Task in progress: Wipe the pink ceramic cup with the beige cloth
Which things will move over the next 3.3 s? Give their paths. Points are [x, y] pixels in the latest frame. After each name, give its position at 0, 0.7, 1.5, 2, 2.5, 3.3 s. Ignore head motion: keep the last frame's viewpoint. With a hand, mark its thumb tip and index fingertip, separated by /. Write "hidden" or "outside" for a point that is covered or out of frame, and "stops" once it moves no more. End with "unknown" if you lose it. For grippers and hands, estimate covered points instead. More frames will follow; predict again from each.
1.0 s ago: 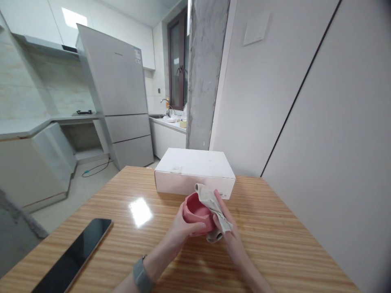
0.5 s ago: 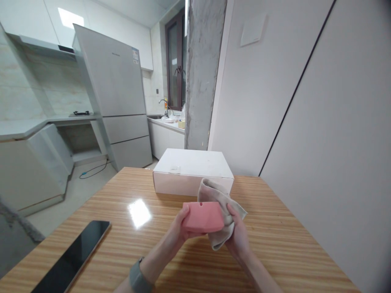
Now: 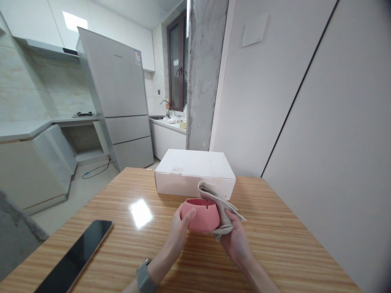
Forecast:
pink ceramic cup: [200, 216] [206, 210] [207, 208] [201, 210] [204, 207] [196, 208]
left hand: [194, 206]/[196, 203] [193, 207]/[197, 201] [191, 203]/[195, 195] [192, 206]/[198, 201] [188, 201]/[194, 196] [194, 206]/[187, 192]

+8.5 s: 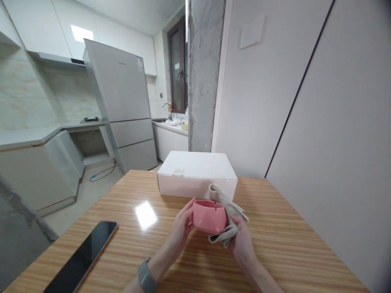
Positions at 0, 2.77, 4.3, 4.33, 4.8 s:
left hand: [193, 206]/[196, 198] [200, 214]/[192, 200] [195, 207]/[197, 201] [196, 209]/[197, 201] [201, 213]/[201, 204]
right hand: [228, 212]/[221, 206] [224, 215]/[217, 213] unknown

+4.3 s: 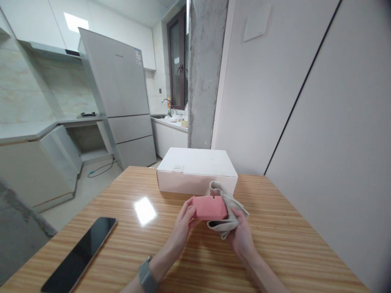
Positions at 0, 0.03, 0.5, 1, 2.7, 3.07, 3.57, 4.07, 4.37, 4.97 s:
pink ceramic cup: [210, 208] [211, 208] [206, 211] [209, 208] [202, 219] [198, 210] [198, 208] [204, 209] stops
beige cloth: hidden hidden [227, 212] [229, 212] [224, 214] [218, 214] [219, 214] [223, 212] stops
left hand: [195, 204]/[197, 198] [196, 205]/[197, 198] [201, 210]/[201, 200] [197, 204]/[199, 196] [188, 199]/[213, 229] [186, 199]/[205, 206] [197, 207]/[195, 197] [196, 206]/[196, 200] [205, 217]/[197, 199] [198, 209]/[194, 194]

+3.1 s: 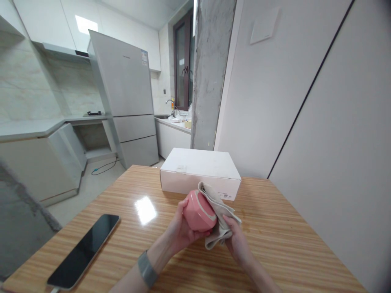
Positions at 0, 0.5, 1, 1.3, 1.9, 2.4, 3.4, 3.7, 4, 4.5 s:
pink ceramic cup: [200, 212] [201, 209] [206, 211] [205, 212] [205, 210] [208, 209] [206, 209] [211, 213] [208, 212] [207, 210]
beige cloth: [221, 216] [221, 216] [226, 215] [226, 215] [227, 215] [227, 215] [226, 215] [229, 215] [228, 214] [226, 216]
left hand: [189, 199]/[207, 207] [199, 208]/[197, 198] [199, 207]/[198, 201] [207, 218]/[200, 200] [200, 210]/[196, 195] [215, 229]/[197, 192] [211, 226]/[195, 191] [205, 217]/[196, 192] [208, 220]/[199, 195] [204, 213]/[194, 191]
right hand: [223, 213]/[214, 215] [224, 212]/[215, 210] [227, 208]/[219, 207] stops

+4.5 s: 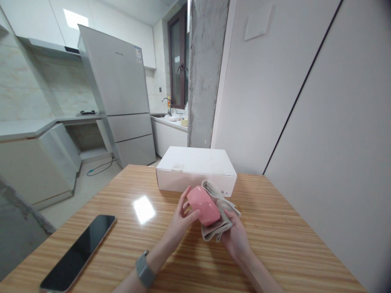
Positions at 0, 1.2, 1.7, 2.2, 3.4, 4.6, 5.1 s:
pink ceramic cup: [203, 207] [203, 206] [204, 208] [205, 207] [207, 216] [225, 216] [260, 222]
beige cloth: [222, 212] [222, 212] [223, 211] hidden [225, 216] [286, 282] [303, 292]
left hand: [200, 210]/[191, 189] [207, 219]/[193, 189] [200, 210]/[196, 191] [209, 224]/[194, 189] [210, 237]/[204, 198] [232, 231]/[218, 194] [276, 233]/[255, 194]

